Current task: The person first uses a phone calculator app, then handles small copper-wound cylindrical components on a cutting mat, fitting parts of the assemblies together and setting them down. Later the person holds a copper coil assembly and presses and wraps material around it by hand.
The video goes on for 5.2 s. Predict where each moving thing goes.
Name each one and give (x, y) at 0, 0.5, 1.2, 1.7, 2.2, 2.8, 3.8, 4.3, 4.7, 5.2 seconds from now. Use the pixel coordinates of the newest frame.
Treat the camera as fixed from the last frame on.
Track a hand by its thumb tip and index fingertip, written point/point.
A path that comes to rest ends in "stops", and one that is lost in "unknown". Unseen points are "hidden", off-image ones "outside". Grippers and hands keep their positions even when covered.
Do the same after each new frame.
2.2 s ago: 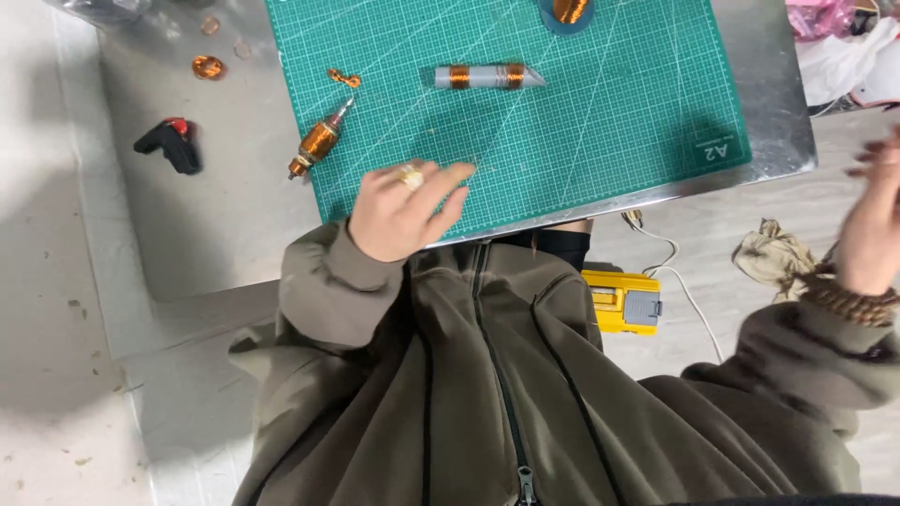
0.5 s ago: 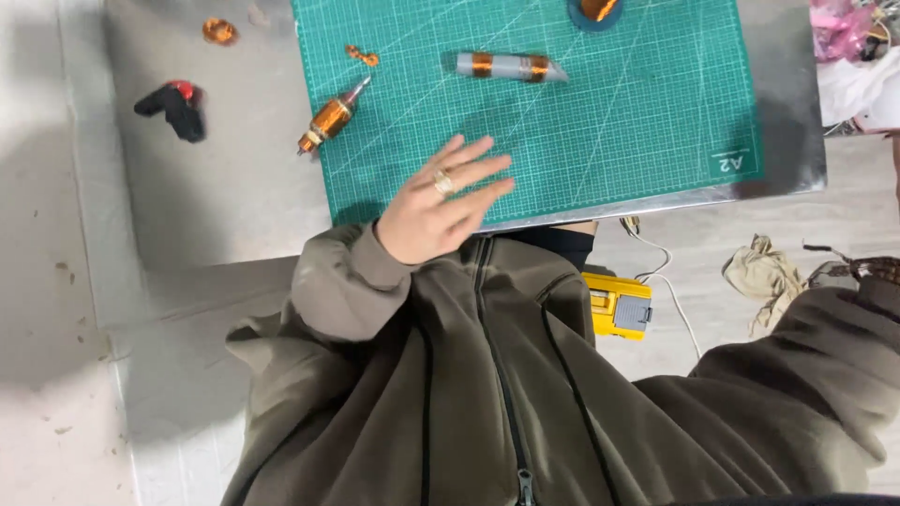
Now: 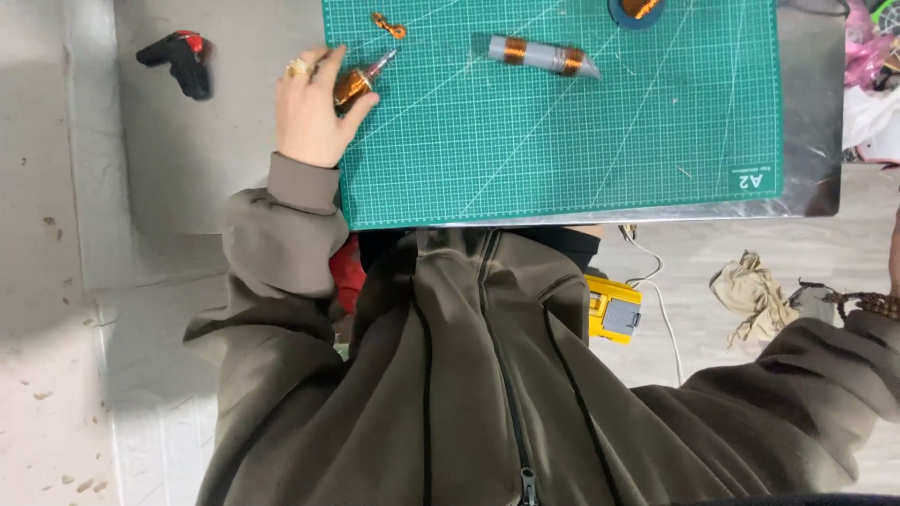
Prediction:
copper-wound motor armature with metal shaft: (349, 87) (349, 80) (353, 85) (354, 84) (470, 95) outside outside outside outside outside
left hand: (375, 91)/(343, 46) (370, 85)/(348, 55) (374, 90)/(350, 70) (376, 87)/(349, 65) (493, 119)/(468, 64) (527, 38)/outside outside outside outside outside

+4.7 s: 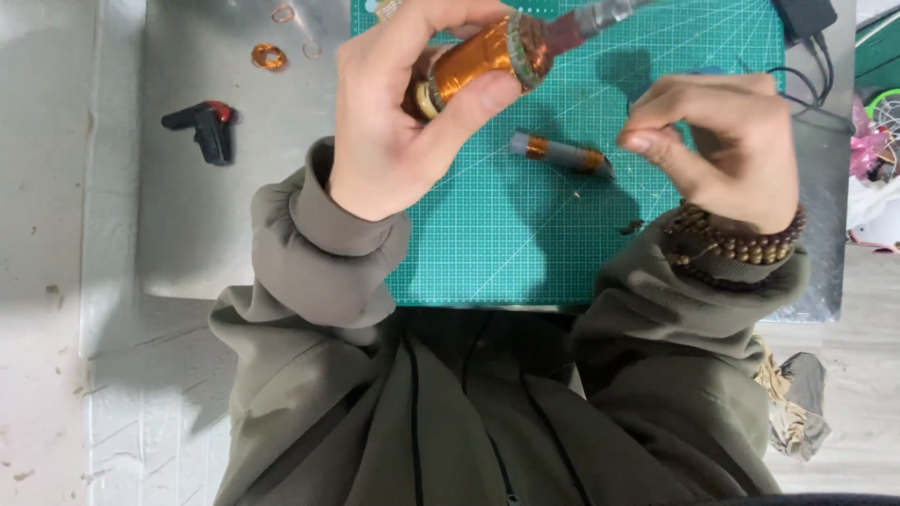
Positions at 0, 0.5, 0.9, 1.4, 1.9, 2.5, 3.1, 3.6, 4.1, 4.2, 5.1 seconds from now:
copper-wound motor armature with metal shaft: (474, 65) (517, 64) (537, 83) (534, 86) (517, 68) (524, 70) (533, 119) (545, 134) (552, 152) (552, 153) (581, 72)
left hand: (501, 99)/(501, 21) (542, 82)/(551, 47) (552, 83)/(567, 62) (556, 100)/(570, 62) (543, 92)/(534, 34) (548, 92)/(538, 39) (559, 109)/(556, 111) (570, 162)/(554, 119) (573, 175)/(566, 130) (572, 177)/(559, 129) (563, 108)/(548, 2)
right hand: (619, 135)/(626, 143) (578, 141)/outside (571, 111)/(597, 63) (565, 112)/(593, 51) (573, 105)/(564, 107) (602, 121)/(570, 121) (576, 137)/(571, 114) (580, 133)/(592, 113) (587, 129)/(594, 132) (587, 139)/(600, 133) (620, 81)/(599, 80)

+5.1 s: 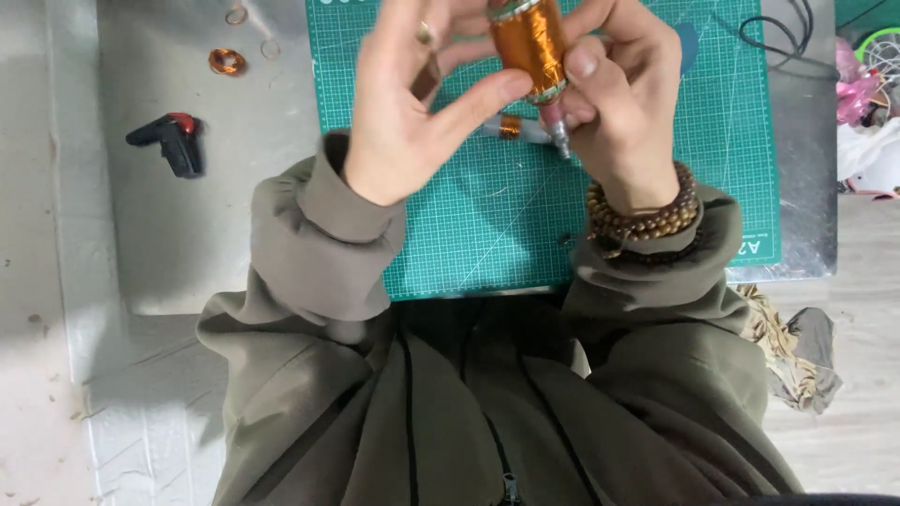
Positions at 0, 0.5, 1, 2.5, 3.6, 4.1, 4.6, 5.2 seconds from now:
copper-wound motor armature with metal shaft: (530, 45) (497, 35) (510, 42) (515, 51) (517, 36) stops
left hand: (518, 85)/outside (480, 70)/outside (493, 77)/outside (476, 63)/outside (495, 71)/outside (504, 88)/outside (483, 65)/outside (484, 65)/outside
right hand: (573, 50)/(555, 51) (528, 68)/(539, 67) (546, 70)/(556, 76) (535, 83)/(544, 97) (536, 77)/(543, 81) (542, 75)/(554, 86) (549, 69)/(556, 76) (541, 72)/(546, 78)

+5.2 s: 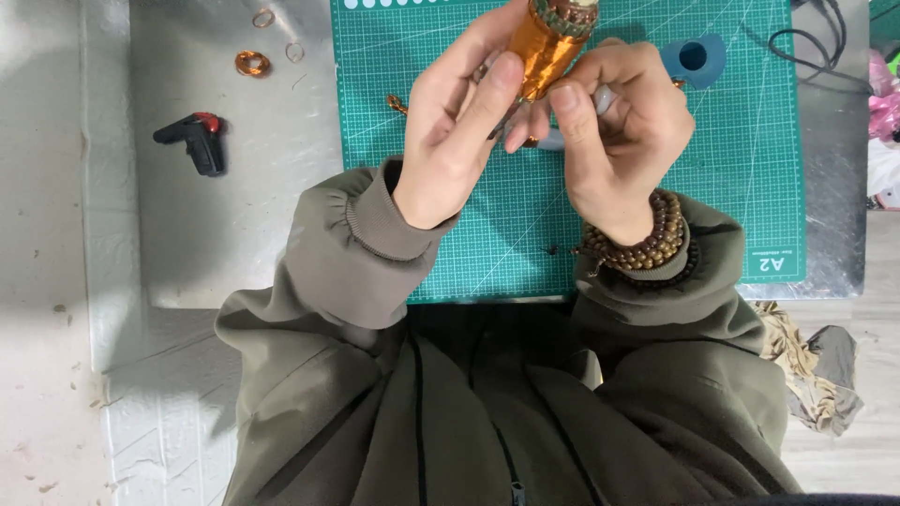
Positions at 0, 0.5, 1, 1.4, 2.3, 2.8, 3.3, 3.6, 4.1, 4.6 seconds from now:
left hand: (507, 79)/(531, 1) (506, 70)/outside (492, 51)/(544, 5) (509, 69)/outside (497, 63)/(547, 8) (512, 72)/outside (524, 89)/(546, 3) (505, 76)/outside (511, 86)/(561, 14) (531, 95)/(547, 8)
right hand: (565, 89)/(568, 94) (563, 81)/(575, 92) (559, 75)/(571, 85) (564, 74)/(570, 80) (561, 92)/(571, 95) (573, 73)/(580, 79) (571, 73)/(581, 83) (564, 81)/(574, 86) (574, 85)/(586, 91) (575, 89)/(586, 92)

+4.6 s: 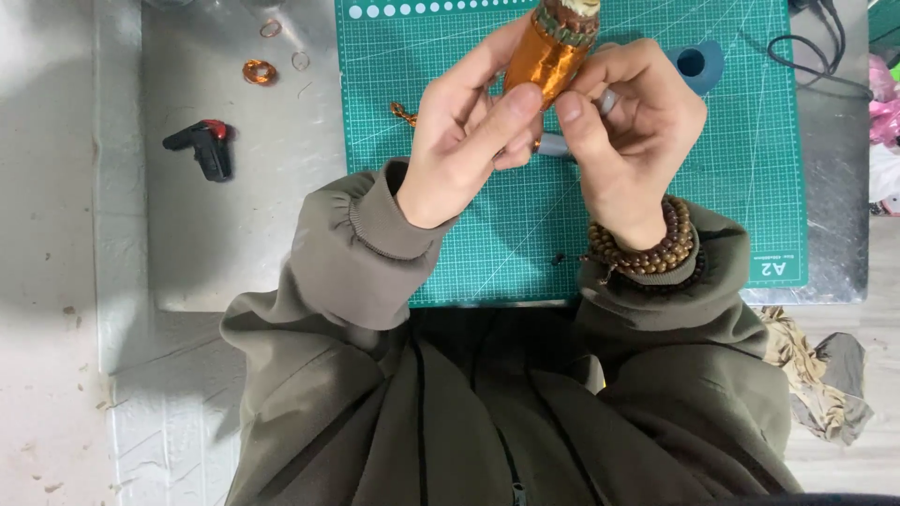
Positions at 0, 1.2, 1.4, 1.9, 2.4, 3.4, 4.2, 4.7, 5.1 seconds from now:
copper-wound motor armature with metal shaft: (546, 65) (548, 85) (542, 90) (545, 81) (544, 83) (536, 60) (536, 74) (544, 73) (541, 80)
left hand: (528, 103)/(543, 20) (504, 90)/(551, 28) (500, 83)/(554, 40) (514, 94)/(547, 24) (506, 84)/(550, 31) (514, 80)/(544, 18) (538, 103)/(543, 28) (512, 92)/(547, 29) (515, 105)/(536, 23)
right hand: (569, 97)/(581, 100) (564, 113)/(574, 108) (562, 113)/(577, 108) (561, 106)/(573, 107) (563, 109)/(576, 110) (558, 77)/(572, 91) (554, 95)/(569, 108) (564, 91)/(573, 104) (567, 103)/(574, 107)

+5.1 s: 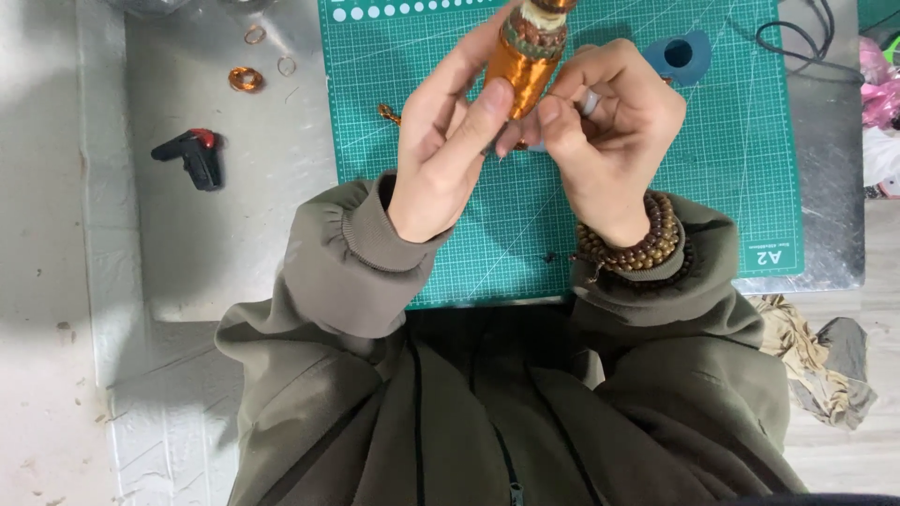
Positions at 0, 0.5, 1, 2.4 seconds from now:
left hand: (494, 103)/(512, 20) (502, 105)/(526, 24) (502, 102)/(531, 26) (490, 84)/(526, 18)

